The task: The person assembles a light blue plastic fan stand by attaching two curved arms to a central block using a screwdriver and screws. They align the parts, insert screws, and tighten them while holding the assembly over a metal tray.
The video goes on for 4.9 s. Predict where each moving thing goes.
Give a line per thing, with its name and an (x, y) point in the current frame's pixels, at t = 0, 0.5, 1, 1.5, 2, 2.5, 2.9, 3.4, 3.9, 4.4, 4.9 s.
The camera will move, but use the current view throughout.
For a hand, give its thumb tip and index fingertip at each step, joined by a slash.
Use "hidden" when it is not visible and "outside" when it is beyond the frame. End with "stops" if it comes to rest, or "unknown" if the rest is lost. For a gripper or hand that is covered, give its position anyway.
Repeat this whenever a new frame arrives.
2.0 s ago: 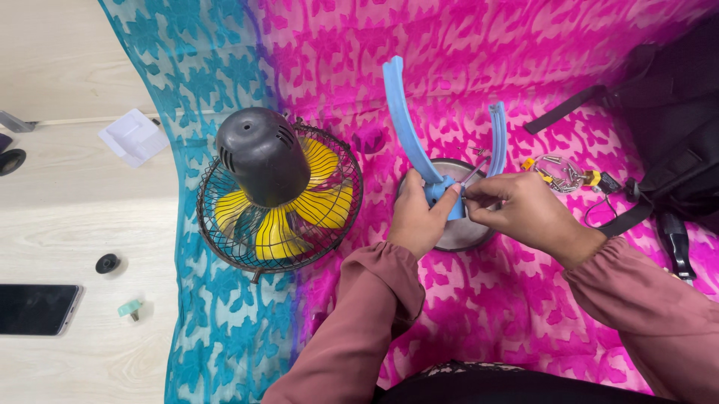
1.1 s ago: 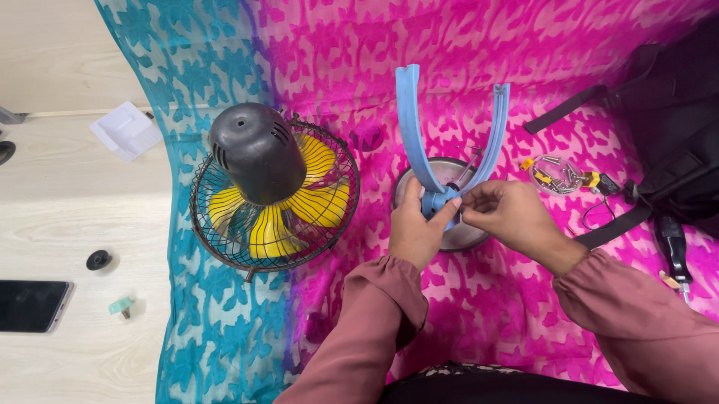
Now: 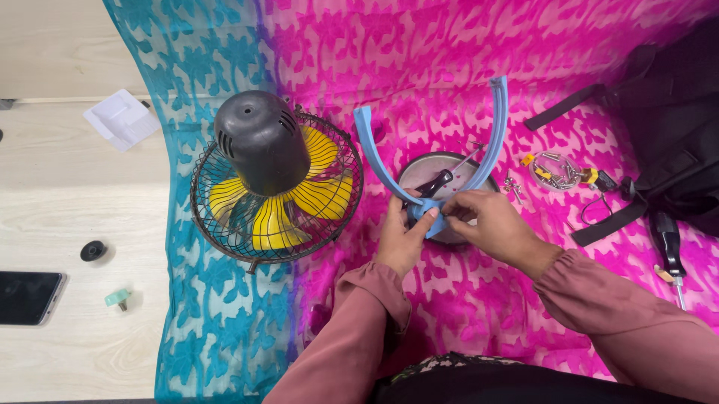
light blue U-shaped plastic fan stand: (428, 206) (431, 208) (433, 170) (438, 160) (429, 150) (437, 161) (441, 162) (447, 175) (444, 164) (445, 170) (443, 162)
small metal screw: hidden hidden (457, 175) (456, 166) (446, 160) (453, 170) (457, 178) (463, 187) (462, 183) (461, 179) (460, 174)
left hand: (434, 210)/(417, 192) (435, 215)/(419, 196) (440, 174)/(422, 160) (446, 167)/(428, 147) (435, 160)/(415, 137) (448, 172)/(432, 152) (452, 172)/(435, 150) (459, 178)/(444, 159) (455, 176)/(443, 155) (453, 180)/(445, 158) (447, 174)/(437, 150)
right hand: (448, 220)/(445, 209) (450, 209)/(448, 218) (462, 185)/(462, 167) (460, 171)/(459, 167) (450, 162)/(452, 166) (461, 168)/(455, 189) (465, 169)/(459, 183) (468, 195)/(470, 186) (469, 170)/(461, 190) (467, 182)/(457, 203) (469, 170)/(461, 191)

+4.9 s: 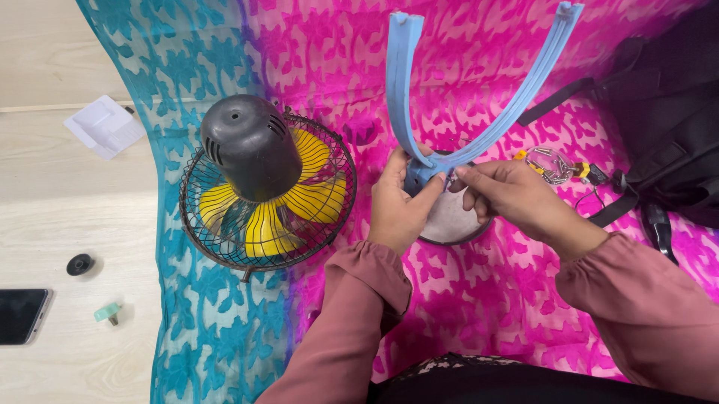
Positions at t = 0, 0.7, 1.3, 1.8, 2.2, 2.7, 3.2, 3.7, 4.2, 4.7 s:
light blue U-shaped plastic fan stand: (436, 164) (444, 168) (447, 176) (436, 183) (438, 184) (438, 178) (435, 173) (439, 167) (440, 158) (433, 155)
small metal screw: (453, 175) (458, 182) (463, 187) (453, 192) hidden hidden hidden (453, 179) (452, 173) (451, 168)
left hand: (440, 175)/(429, 152) (447, 181)/(438, 157) (453, 184)/(441, 160) (444, 188)/(430, 165) (448, 195)/(434, 174) (450, 187)/(436, 172) (445, 183)/(433, 166) (448, 174)/(435, 158) (451, 168)/(437, 149) (443, 162)/(428, 133)
right hand: (462, 171)/(454, 192) (472, 175)/(460, 188) (467, 193)/(470, 195) (456, 202)/(460, 194) (467, 181)/(459, 210) (463, 185)/(456, 199) (457, 188)/(455, 205) (462, 182)/(456, 185) (465, 164)/(457, 185) (457, 177)/(452, 179)

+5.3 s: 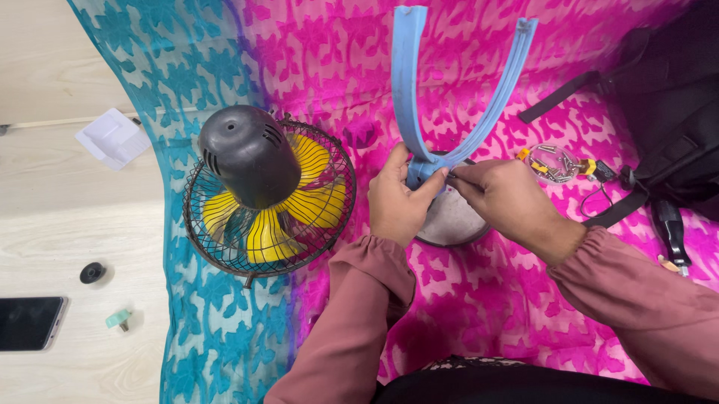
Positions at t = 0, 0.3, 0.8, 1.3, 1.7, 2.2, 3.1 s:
light blue U-shaped plastic fan stand: (434, 165) (431, 155) (436, 158) (433, 149) stops
small metal screw: (451, 175) (451, 172) (452, 166) (453, 161) stops
left hand: (444, 169)/(429, 149) (439, 164)/(425, 142) (444, 162)/(429, 136) (440, 152)/(422, 126) (440, 160)/(425, 137) stops
right hand: (451, 182)/(453, 171) (458, 162)/(448, 185) (460, 166)/(454, 181) (457, 171)/(459, 153) (460, 153)/(453, 174) (464, 158)/(453, 171) (464, 168)/(469, 161)

